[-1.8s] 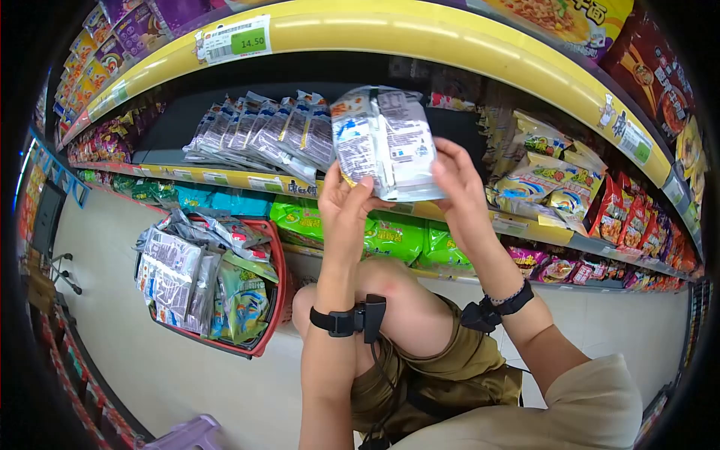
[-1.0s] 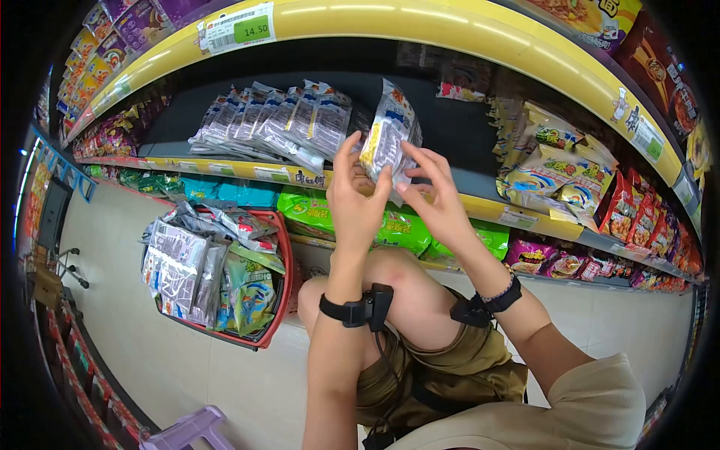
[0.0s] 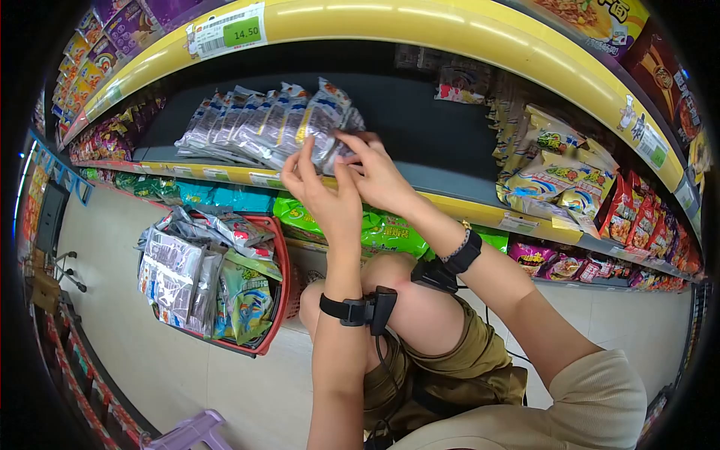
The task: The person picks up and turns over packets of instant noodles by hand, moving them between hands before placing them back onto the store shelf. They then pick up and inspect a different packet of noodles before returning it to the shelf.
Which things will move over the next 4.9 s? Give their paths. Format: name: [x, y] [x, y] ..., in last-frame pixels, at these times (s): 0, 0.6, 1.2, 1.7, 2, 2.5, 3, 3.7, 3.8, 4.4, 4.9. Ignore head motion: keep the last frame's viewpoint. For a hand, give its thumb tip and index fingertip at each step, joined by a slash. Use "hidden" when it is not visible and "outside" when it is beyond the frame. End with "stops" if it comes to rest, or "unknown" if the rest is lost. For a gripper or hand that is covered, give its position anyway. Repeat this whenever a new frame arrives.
silver noodle packet: [328, 121] [373, 140] stops
silver noodle packet: [461, 85] [461, 94] [389, 150] [397, 150] [406, 129] [354, 128] stops
bunch of silver noodle packets: hidden hidden hidden hidden hidden hidden [458, 71] [439, 84] [427, 88] [377, 85] [421, 179]
left hand: [341, 162]/[313, 140] [365, 156]/[355, 138] [336, 165]/[363, 150] [326, 177]/[347, 152] [379, 174]/[355, 148] [352, 169]/[315, 152] [396, 159]/[377, 142] [404, 163]/[387, 143] [402, 165]/[386, 144] [385, 166]/[388, 145] [309, 165]/[377, 146]
right hand: [345, 165]/[343, 133] [419, 80]/[438, 71] [440, 151]/[439, 128] [443, 166]/[447, 137] [433, 146]/[442, 126] [377, 163]/[382, 141] [416, 84]/[429, 81] [442, 55]/[454, 44] [445, 57]/[454, 46] [429, 44]/[442, 28] [482, 128]/[489, 138]

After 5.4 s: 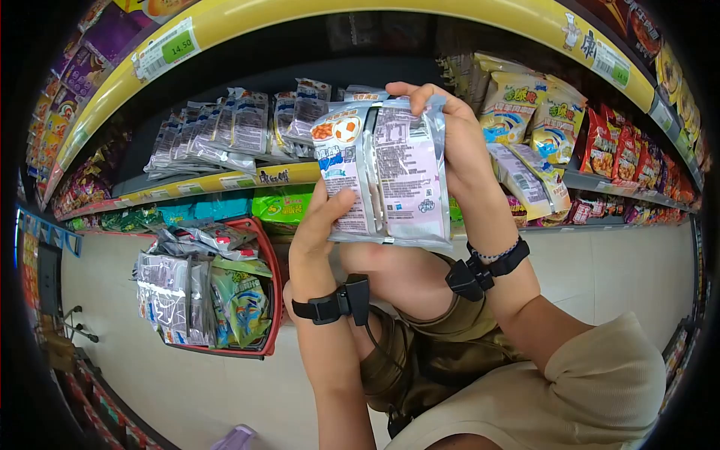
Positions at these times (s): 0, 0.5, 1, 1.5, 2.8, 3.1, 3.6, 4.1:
bunch of silver noodle packets: [385, 171] [387, 167] [362, 128] [370, 93] [263, 114] stops
pale yellow noodle packets: [529, 180] [529, 180] [529, 180] [529, 180] [529, 180] [529, 180] [535, 122] [525, 117]
left hand: [342, 193]/[351, 160] [358, 183]/[356, 157] [369, 153]/[335, 120] [363, 136]/[325, 105] [288, 145]/[246, 152] [298, 145]/[249, 148] [315, 147]/[266, 147] [326, 148]/[279, 139]
right hand: [411, 115]/[414, 114] [412, 109]/[412, 111] [411, 134]/[424, 95] [403, 104]/[405, 102] [305, 134]/[313, 111] [428, 216]/[431, 200] [518, 134]/[520, 102] [490, 159]/[491, 131]

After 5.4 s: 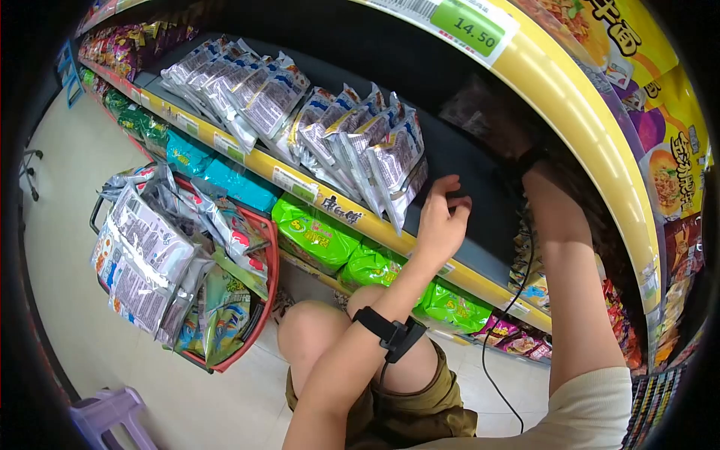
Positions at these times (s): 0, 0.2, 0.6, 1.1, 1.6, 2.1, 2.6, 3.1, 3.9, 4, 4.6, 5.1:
silver noodle packet: [472, 110] [464, 103] [511, 252] [485, 219] [490, 220] [436, 183] [470, 171] [504, 176] [406, 263] [424, 186] [426, 153] [430, 144]
silver noodle packet: hidden hidden [495, 302] [506, 283] [516, 264] [525, 247] [478, 249] [494, 248] [461, 221] [469, 226] [450, 177] [453, 172]
left hand: [465, 203]/[454, 179] [464, 204]/[456, 181] [418, 202]/[487, 219] [477, 259]/[473, 226] [474, 249]/[466, 220] [432, 229]/[412, 193] [423, 230]/[434, 210] [456, 244]/[464, 225] [424, 231]/[416, 215] [430, 227]/[405, 206] [457, 211]/[415, 169] [475, 220]/[436, 157]
right hand: [485, 101]/[501, 87] [479, 95]/[499, 81] [552, 256]/[550, 257] [514, 269]/[493, 250] [511, 262]/[501, 246] [539, 270]/[534, 260] [520, 284]/[516, 277] [528, 267]/[527, 261] [455, 306]/[454, 303] [452, 295]/[457, 284] [444, 218]/[460, 187] [434, 215]/[454, 182]

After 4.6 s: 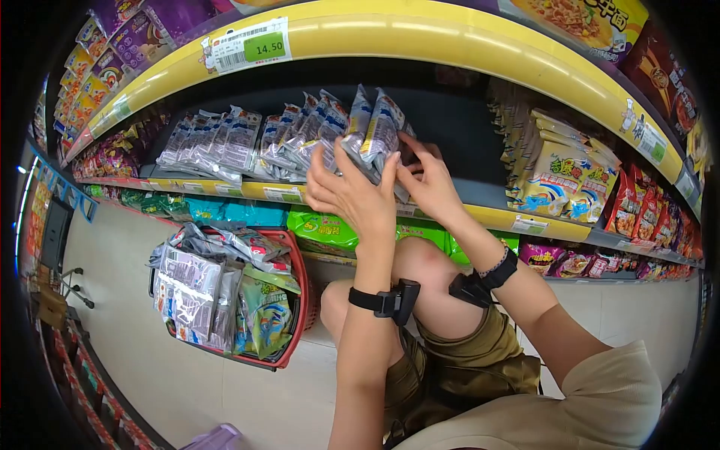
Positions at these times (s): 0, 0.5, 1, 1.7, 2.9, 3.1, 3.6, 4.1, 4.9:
silver noodle packet: [382, 132] [382, 127] [380, 131] [380, 131] [380, 131] [380, 131] [380, 131] [394, 123] [401, 136]
silver noodle packet: [456, 77] [456, 77] [456, 77] [420, 68] [422, 157] [439, 157] [400, 135] [432, 130] [430, 141]
left hand: [396, 157]/[337, 142] [412, 156]/[340, 126] [436, 176]/[437, 155] [435, 189]/[437, 166] [389, 186]/[394, 179] [440, 199]/[420, 167] [410, 179]/[385, 161] [424, 178]/[391, 150] [423, 164]/[391, 136]
right hand: [396, 168]/[403, 136] [390, 169]/[397, 134] [425, 93]/[435, 88] [404, 45]/[411, 36] [472, 156]/[483, 128] [461, 194]/[465, 164] [406, 168]/[422, 138] [410, 176]/[446, 128] [433, 185]/[442, 148]

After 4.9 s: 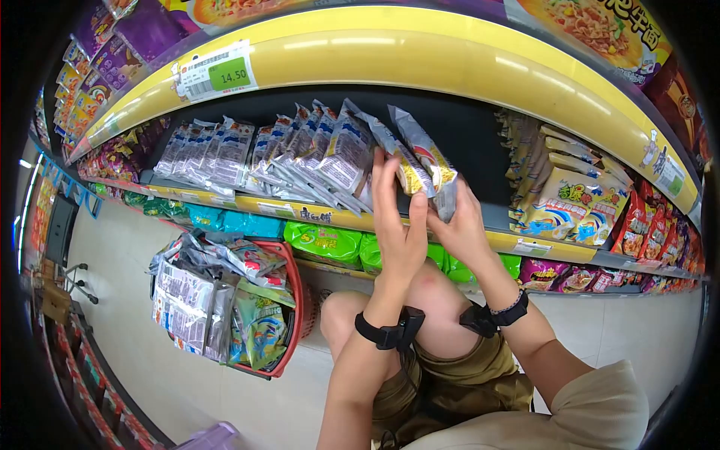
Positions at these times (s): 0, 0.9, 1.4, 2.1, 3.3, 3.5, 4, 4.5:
silver noodle packet: [396, 155] [389, 224] [267, 285] [274, 252] [286, 268] [285, 273] [290, 277] [287, 263]
silver noodle packet: [428, 160] [449, 215] [263, 271] [306, 220] [256, 229] [257, 231] hidden hidden
left hand: [416, 191]/[383, 158] [370, 235]/[387, 202] [258, 309]/[242, 281] [272, 277]/[233, 271] [241, 290]/[260, 256] [241, 292]/[259, 257] [281, 298]/[256, 269] [259, 276]/[264, 257]
right hand: [429, 208]/[440, 168] [437, 286]/[450, 223] [350, 292]/[346, 278] [336, 263]/[332, 244] [340, 268]/[357, 220] [355, 262]/[352, 229] [338, 279]/[332, 247] [343, 218]/[333, 202]

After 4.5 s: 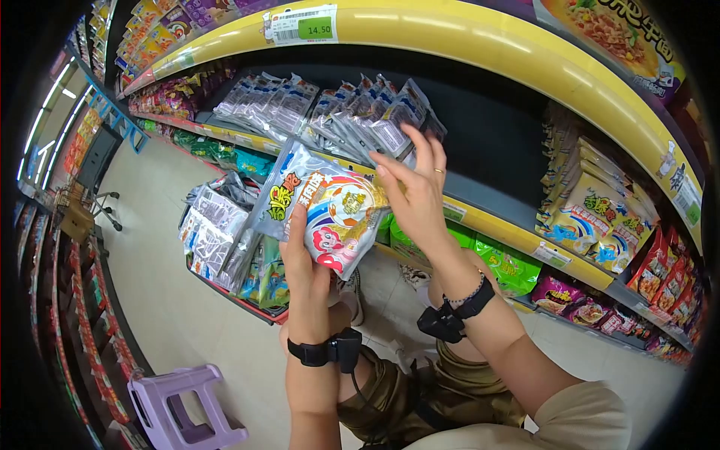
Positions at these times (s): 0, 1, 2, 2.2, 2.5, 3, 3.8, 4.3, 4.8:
bunch of silver noodle packets: [377, 112] [377, 112] [377, 112] [377, 112] [377, 112] [377, 112] [383, 113] [370, 144] [354, 160]
silver noodle packet: [402, 118] [365, 170] [319, 164] [332, 190] [314, 172] hidden hidden [334, 196] [338, 187]
silver noodle packet: [323, 208] [321, 226] [337, 223] [346, 251] [331, 234] [293, 211] [299, 212] [292, 232] [303, 232]
silver noodle packet: hidden [341, 201] [324, 187] [338, 225] [318, 204] hidden hidden [311, 215] [319, 208]
left hand: [296, 207]/[304, 197] [281, 229]/[318, 193] [342, 256]/[318, 207] [356, 273]/[304, 223] [345, 256]/[302, 218] [285, 222]/[276, 207] [279, 222]/[288, 203] [277, 251]/[299, 205] [276, 250]/[296, 210]
right hand: [386, 172]/[379, 157] [405, 227]/[415, 217] [359, 246]/[383, 174] [364, 271]/[376, 188] [358, 264]/[372, 183] [362, 179]/[358, 156] [372, 180]/[380, 149] [391, 221]/[407, 190] [399, 222]/[412, 188]

